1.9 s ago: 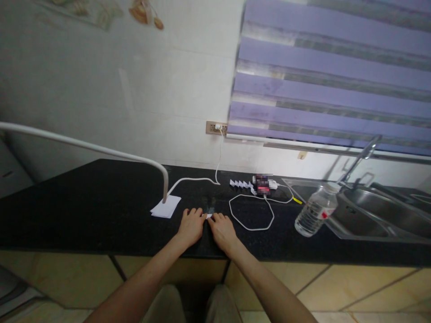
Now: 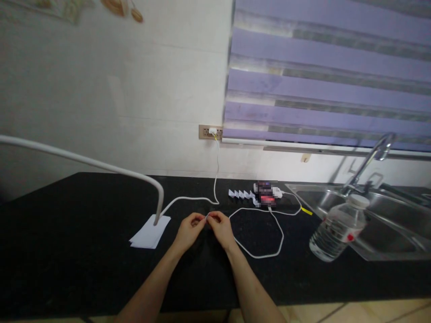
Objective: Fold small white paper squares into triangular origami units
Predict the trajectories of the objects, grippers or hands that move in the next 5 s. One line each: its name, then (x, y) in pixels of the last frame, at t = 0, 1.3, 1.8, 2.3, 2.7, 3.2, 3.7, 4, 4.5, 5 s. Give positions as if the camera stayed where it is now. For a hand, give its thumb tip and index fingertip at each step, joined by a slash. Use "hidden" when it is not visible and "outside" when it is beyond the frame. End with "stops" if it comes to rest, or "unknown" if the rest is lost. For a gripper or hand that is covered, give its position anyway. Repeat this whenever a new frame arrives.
right hand: (208, 217)/(208, 216) (204, 222)/(203, 219) (208, 222)/(205, 220) (209, 218)/(211, 220) (207, 219)/(207, 219) (209, 219)/(206, 217) (203, 226)/(202, 216) (205, 223)/(204, 215) (201, 228)/(202, 214) (203, 225)/(204, 216)

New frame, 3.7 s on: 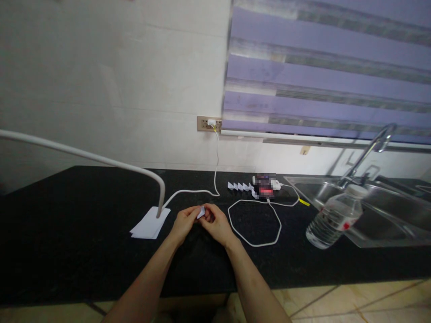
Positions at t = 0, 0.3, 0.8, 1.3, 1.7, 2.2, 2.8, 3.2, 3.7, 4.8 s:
right hand: (202, 218)/(201, 209) (205, 215)/(203, 207) (200, 220)/(201, 206) (202, 217)/(203, 208) (205, 215)/(204, 209) (204, 214)/(202, 206) (207, 212)/(203, 210) (210, 209)/(206, 209) (208, 210)/(207, 207) (204, 212)/(201, 212)

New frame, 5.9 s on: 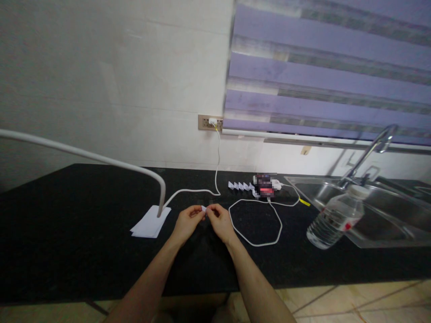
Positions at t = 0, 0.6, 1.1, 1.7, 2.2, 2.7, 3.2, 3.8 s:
left hand: (206, 212)/(205, 210) (205, 213)/(206, 217) (206, 215)/(205, 222) (204, 211)/(202, 219) (202, 212)/(204, 221) (203, 209)/(205, 214) (202, 209)/(205, 210) (203, 210)/(205, 209)

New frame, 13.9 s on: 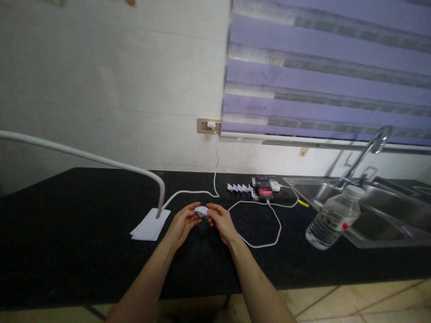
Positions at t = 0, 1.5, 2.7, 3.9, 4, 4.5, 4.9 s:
left hand: (196, 213)/(199, 204) (201, 210)/(201, 209) (201, 212)/(202, 212) (200, 210)/(200, 211) (199, 210)/(198, 210) (198, 208)/(198, 209) (203, 212)/(203, 211)
right hand: (208, 210)/(207, 206) (205, 211)/(204, 209) (207, 210)/(204, 211) (205, 218)/(199, 214) (206, 218)/(203, 207) (206, 216)/(201, 213) (207, 210)/(207, 207)

